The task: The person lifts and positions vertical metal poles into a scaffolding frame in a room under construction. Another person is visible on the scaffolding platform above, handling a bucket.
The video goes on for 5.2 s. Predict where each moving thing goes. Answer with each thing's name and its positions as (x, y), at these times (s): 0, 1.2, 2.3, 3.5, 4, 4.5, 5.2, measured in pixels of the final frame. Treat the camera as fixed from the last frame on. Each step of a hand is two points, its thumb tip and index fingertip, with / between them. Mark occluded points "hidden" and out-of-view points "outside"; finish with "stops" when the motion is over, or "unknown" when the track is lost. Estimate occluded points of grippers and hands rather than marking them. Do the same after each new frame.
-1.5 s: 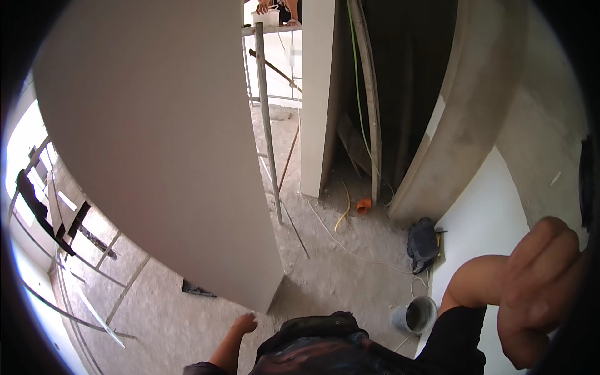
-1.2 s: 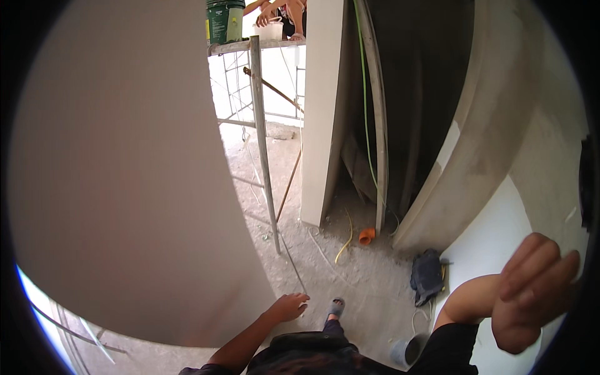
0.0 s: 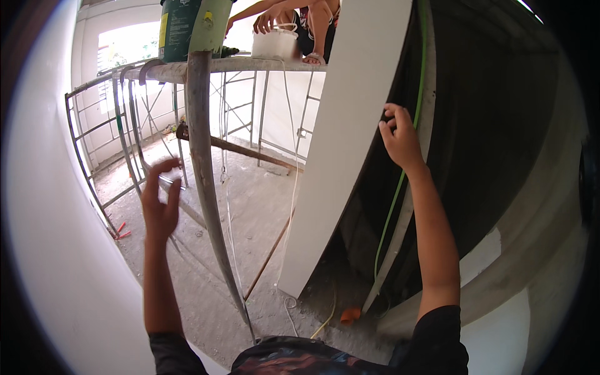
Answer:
left hand: (175, 177)/(175, 161) (198, 37)/(198, 65) (181, 43)/(184, 52) (188, 35)/(201, 54) (191, 40)/(198, 61) (192, 38)/(195, 59) (184, 49)/(190, 41)
right hand: (385, 123)/(388, 108) (348, 62)/(354, 43) (357, 84)/(367, 65) (365, 87)/(375, 69) stops

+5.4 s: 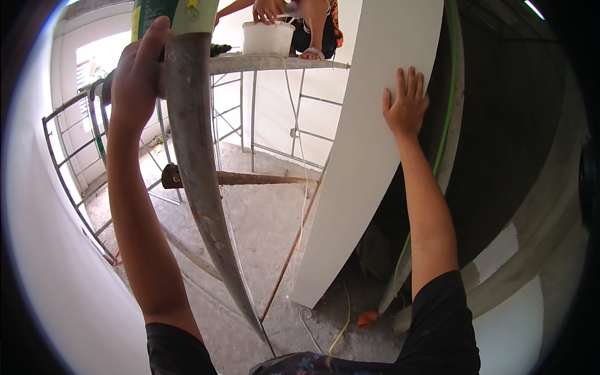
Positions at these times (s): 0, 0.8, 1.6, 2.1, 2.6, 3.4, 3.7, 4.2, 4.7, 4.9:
left hand: (162, 28)/(177, 47) (167, 21)/(184, 56) (162, 25)/(185, 45) (164, 29)/(182, 43) (190, 278)/(190, 265) outside outside outside outside outside
right hand: (390, 90)/(402, 71) (390, 91)/(402, 71) (176, 17)/(188, 18) (181, 19)/(178, 20) (181, 27)/(177, 22) (172, 26)/(167, 22) (172, 23)/(169, 20) (180, 26)/(174, 24) (181, 19)/(174, 20) (180, 20)/(172, 22)

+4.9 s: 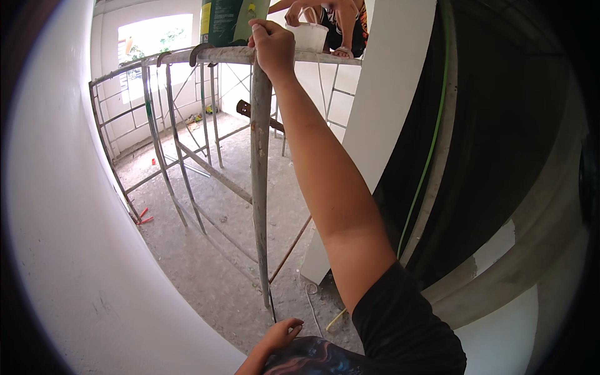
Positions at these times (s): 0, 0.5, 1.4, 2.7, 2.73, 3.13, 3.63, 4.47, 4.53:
left hand: (301, 329)/(302, 325) (297, 353)/(290, 350) (285, 334)/(284, 328) (297, 344)/(297, 342) stops

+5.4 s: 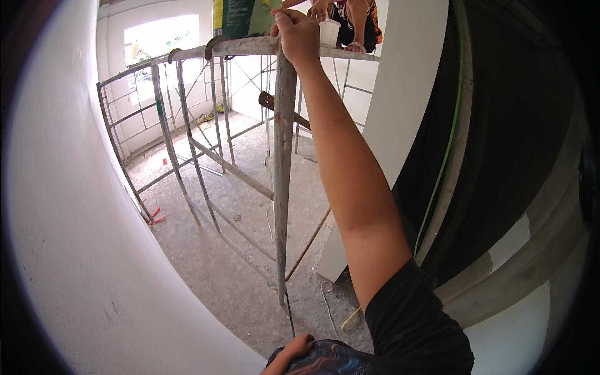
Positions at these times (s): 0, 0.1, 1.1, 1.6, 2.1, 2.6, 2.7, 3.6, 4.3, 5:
right hand: (280, 15)/(273, 15) (280, 15)/(273, 15) (281, 13)/outside (275, 16)/outside (282, 23)/outside (273, 20)/outside (275, 20)/outside (281, 18)/outside (280, 18)/outside (279, 21)/(283, 17)

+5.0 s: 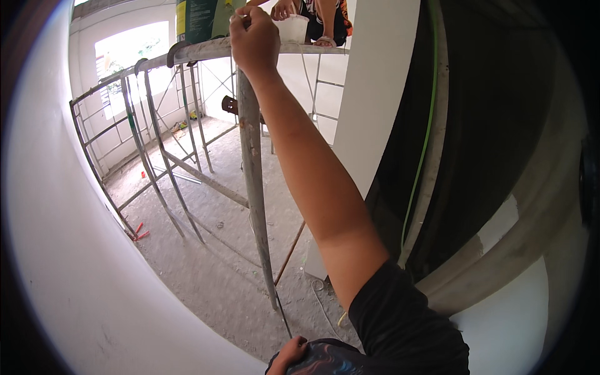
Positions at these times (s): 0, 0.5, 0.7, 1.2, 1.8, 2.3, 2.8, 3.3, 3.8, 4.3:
left hand: (306, 344)/(304, 342) (306, 347)/(306, 343) (311, 355)/(307, 355) (333, 363)/(330, 361) outside unknown
right hand: (237, 20)/(242, 16) (277, 8)/outside (337, 92)/(342, 60) outside outside outside outside outside outside outside

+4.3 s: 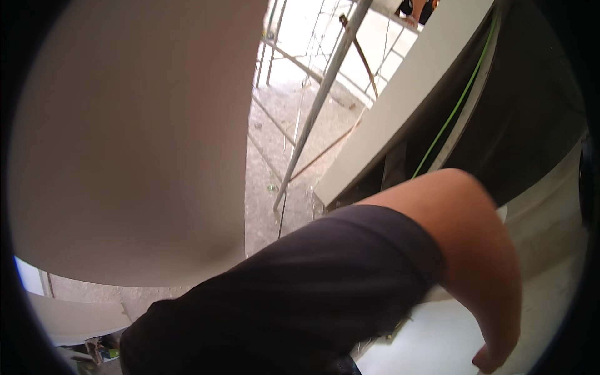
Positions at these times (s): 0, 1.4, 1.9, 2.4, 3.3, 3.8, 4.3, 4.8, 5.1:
right hand: (328, 327)/(326, 329) (532, 341)/(537, 333) unknown

